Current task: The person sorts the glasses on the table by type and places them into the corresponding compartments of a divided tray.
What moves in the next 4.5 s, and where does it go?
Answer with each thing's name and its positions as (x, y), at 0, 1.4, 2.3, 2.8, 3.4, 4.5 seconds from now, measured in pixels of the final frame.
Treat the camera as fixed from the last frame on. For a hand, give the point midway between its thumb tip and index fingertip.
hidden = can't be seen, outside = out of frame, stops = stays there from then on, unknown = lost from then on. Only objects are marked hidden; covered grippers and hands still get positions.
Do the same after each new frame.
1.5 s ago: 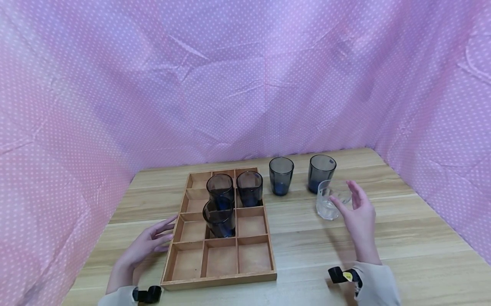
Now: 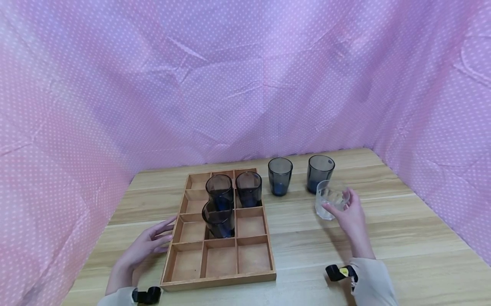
clear glass tumbler: (331, 200) (294, 206) (276, 206) (263, 208) (256, 208) (253, 216)
right hand: (338, 197) (296, 202) (276, 205) (264, 205) (257, 204) (252, 214)

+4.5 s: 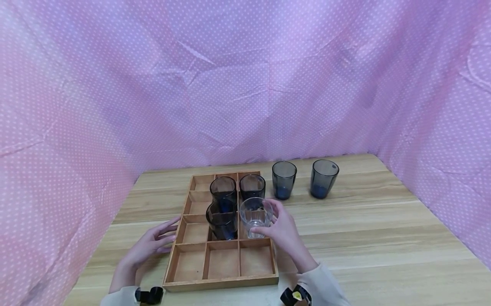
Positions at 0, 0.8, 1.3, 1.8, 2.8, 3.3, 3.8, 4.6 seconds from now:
right hand: (256, 216) (254, 220) (259, 215) (273, 209) (293, 186) (292, 180) (288, 175) (284, 173)

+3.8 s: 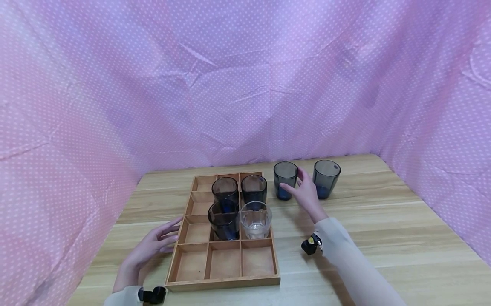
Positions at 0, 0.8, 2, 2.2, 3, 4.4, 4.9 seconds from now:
smoky gray glass tumbler: (285, 180) (285, 182) (294, 204) (293, 209) (275, 225) (222, 242) (223, 246)
right hand: (289, 175) (286, 173) (296, 196) (294, 200) (274, 219) (220, 238) (221, 243)

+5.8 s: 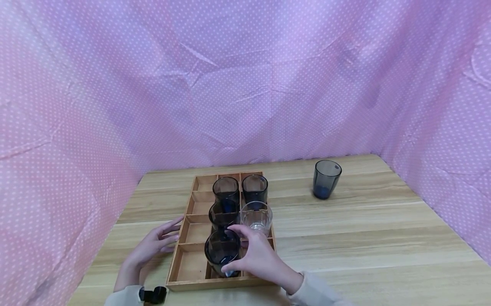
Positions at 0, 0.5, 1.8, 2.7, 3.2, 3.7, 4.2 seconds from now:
smoky gray glass tumbler: (326, 179) (326, 179) (326, 179) (326, 179) (327, 181) (327, 182) (327, 191)
right hand: (221, 251) (221, 252) (303, 211) (338, 176) (333, 170) (330, 172) (330, 181)

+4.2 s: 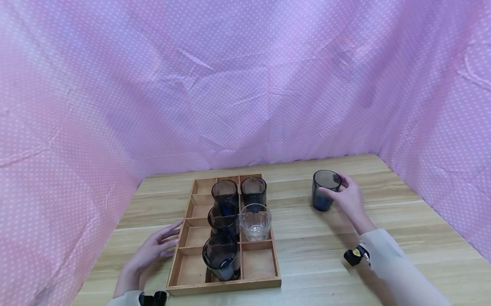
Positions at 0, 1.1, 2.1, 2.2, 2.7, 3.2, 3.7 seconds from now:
smoky gray glass tumbler: (325, 190) (303, 222) (266, 237) (263, 239) (257, 245) (255, 246) (255, 249)
right hand: (329, 181) (305, 213) (266, 231) (263, 232) (257, 238) (256, 241) (255, 246)

